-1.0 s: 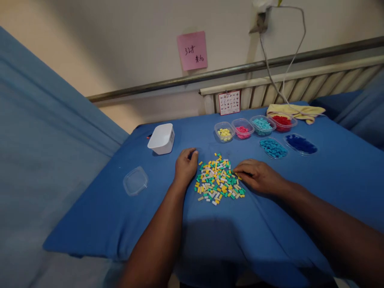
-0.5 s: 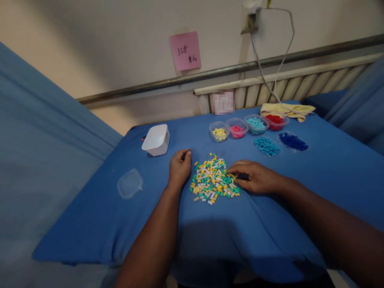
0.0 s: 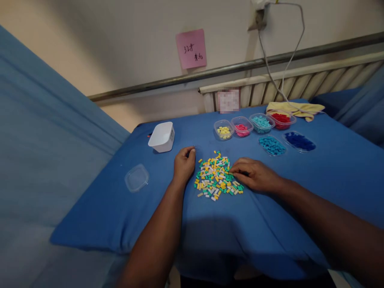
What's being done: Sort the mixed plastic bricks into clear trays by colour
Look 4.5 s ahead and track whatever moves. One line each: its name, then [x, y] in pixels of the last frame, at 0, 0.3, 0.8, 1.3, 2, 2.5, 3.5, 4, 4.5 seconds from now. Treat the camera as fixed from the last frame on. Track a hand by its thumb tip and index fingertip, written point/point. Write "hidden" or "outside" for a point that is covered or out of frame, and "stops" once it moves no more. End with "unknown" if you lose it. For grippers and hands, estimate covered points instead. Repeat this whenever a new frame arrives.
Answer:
left hand: [193, 150]/[195, 148] [206, 159]/[208, 153] [207, 159]/[208, 153] [239, 186]/[228, 164] [252, 205]/[237, 175] [231, 184]/[217, 165] [229, 185]/[219, 167] [238, 197]/[229, 174] [250, 213]/[235, 183]
right hand: [234, 175]/[229, 176] [234, 172]/[229, 173] [236, 166]/[229, 165] [237, 163]/[230, 164] [236, 164]/[230, 164] [236, 165]/[230, 166] [235, 169]/[229, 169] [238, 172]/[231, 173] [237, 174]/[230, 177]

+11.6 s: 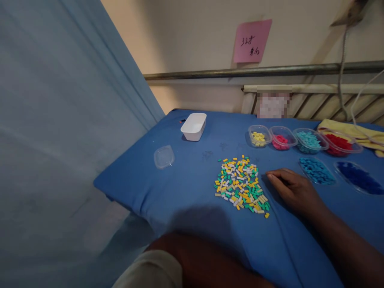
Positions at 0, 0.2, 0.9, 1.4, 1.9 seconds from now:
clear plastic tray: [164, 157] [164, 157] [167, 155] [235, 174] [295, 164]
right hand: [270, 178]/[265, 178] [267, 178]/[263, 179] [266, 178]/[261, 180] [267, 180]/[258, 174] [294, 159]/[298, 146]

